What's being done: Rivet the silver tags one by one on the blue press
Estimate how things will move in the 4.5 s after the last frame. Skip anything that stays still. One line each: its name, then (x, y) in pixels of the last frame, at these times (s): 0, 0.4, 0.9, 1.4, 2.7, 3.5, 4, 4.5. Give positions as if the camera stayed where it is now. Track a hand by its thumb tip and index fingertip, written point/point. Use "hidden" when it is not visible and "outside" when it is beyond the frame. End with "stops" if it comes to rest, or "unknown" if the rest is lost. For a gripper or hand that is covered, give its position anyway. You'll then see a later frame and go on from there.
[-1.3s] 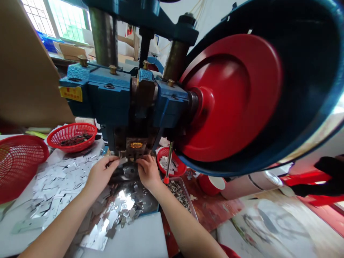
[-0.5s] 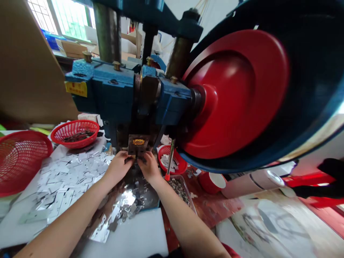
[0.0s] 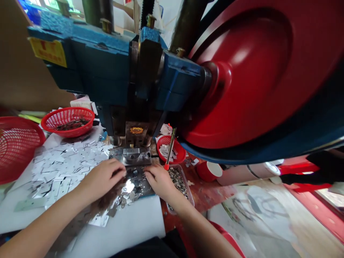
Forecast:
left hand: (124, 170)/(125, 170) (117, 188)/(117, 188) (117, 184)/(119, 182) (117, 175)/(119, 174) (128, 147)/(128, 147) (121, 147)/(120, 143) (95, 169)/(96, 166) (102, 179)/(108, 174)
right hand: (147, 171)/(142, 171) (149, 180)/(146, 179) (148, 165)/(144, 161) (145, 158)/(141, 159) (140, 157)/(134, 154) (154, 155)/(148, 153) (160, 154)/(153, 151) (159, 146)/(157, 144)

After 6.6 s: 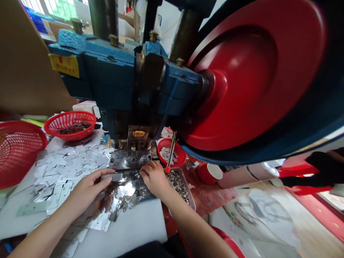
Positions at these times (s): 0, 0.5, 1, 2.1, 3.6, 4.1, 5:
silver rectangular tag: (114, 176) (125, 157) (134, 152) (129, 154) (133, 152) (132, 154) (144, 149)
left hand: (113, 176)/(113, 170) (120, 157)/(120, 154) (131, 151)/(134, 148) (117, 178)/(119, 173) (128, 150)/(129, 149) (106, 151)/(106, 148) (28, 238)/(35, 227)
right hand: (141, 169)/(140, 171) (140, 154)/(132, 151) (138, 151)/(136, 147) (136, 151)/(135, 153) (138, 157)/(130, 154) (172, 164)/(160, 161) (147, 150)/(148, 152)

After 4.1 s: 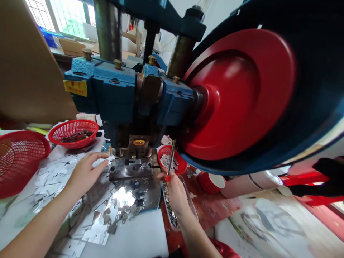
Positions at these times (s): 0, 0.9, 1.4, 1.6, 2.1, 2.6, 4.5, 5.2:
silver rectangular tag: (133, 162) (145, 158) hidden hidden hidden hidden hidden hidden
silver rectangular tag: hidden hidden (37, 245) (51, 235) (90, 216) (106, 206) (119, 183) (135, 158)
left hand: (108, 159)/(108, 156) (27, 252)/(33, 239) (46, 247)/(38, 233) (52, 240)/(46, 228) (87, 221)/(85, 205) (104, 209)/(108, 201) (116, 184)/(113, 183) (134, 158)/(135, 155)
right hand: (173, 174)/(161, 170) (148, 158)/(149, 160) (160, 176)/(160, 169) (153, 181)/(150, 175) (149, 190)/(146, 191) (147, 190)/(146, 190) outside (140, 156)/(138, 154)

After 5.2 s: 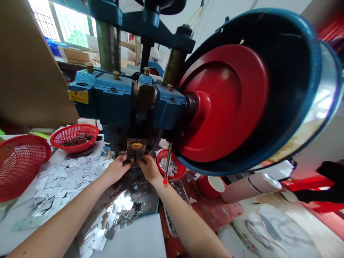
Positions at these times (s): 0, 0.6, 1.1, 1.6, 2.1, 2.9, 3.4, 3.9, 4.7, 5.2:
left hand: (133, 161)/(134, 158) (107, 192)/(112, 190) (121, 192)/(120, 194) (119, 185)/(120, 188) (118, 186)/(119, 188) (123, 162)/(124, 161) (125, 161)/(126, 160) (128, 162)/(129, 161) (100, 169)/(101, 166) unknown
right hand: (139, 159)/(137, 157) (152, 178)/(147, 176) (150, 186)/(145, 184) (145, 178)/(141, 176) (145, 173)/(142, 175) (133, 162)/(132, 161) unknown

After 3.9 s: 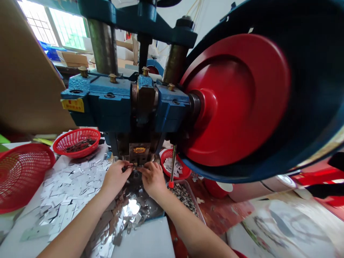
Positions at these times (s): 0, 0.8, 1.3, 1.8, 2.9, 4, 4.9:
silver rectangular tag: hidden hidden hidden (102, 238) (122, 205) (134, 194) (136, 168)
left hand: (131, 166)/(132, 165) (103, 176)/(104, 172) unknown
right hand: (143, 173)/(136, 168) (181, 180)/(167, 180) (148, 168)/(147, 165) (163, 176)/(163, 169) (142, 179)/(140, 179) (134, 201)/(133, 198) (139, 167)/(136, 163)

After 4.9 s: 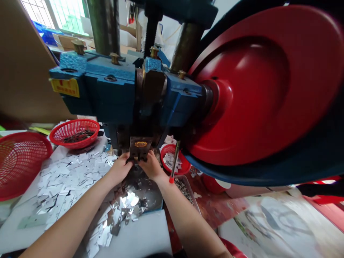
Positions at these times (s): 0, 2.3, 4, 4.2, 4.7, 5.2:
silver rectangular tag: (135, 162) hidden (136, 164) (136, 164) (145, 158) hidden
silver rectangular tag: hidden hidden hidden hidden (110, 212) (122, 198)
left hand: (132, 160)/(137, 156) (125, 164)/(125, 163) (99, 179)/(101, 175) (98, 209)/(99, 202) (106, 216)/(105, 210) (117, 206)/(120, 201)

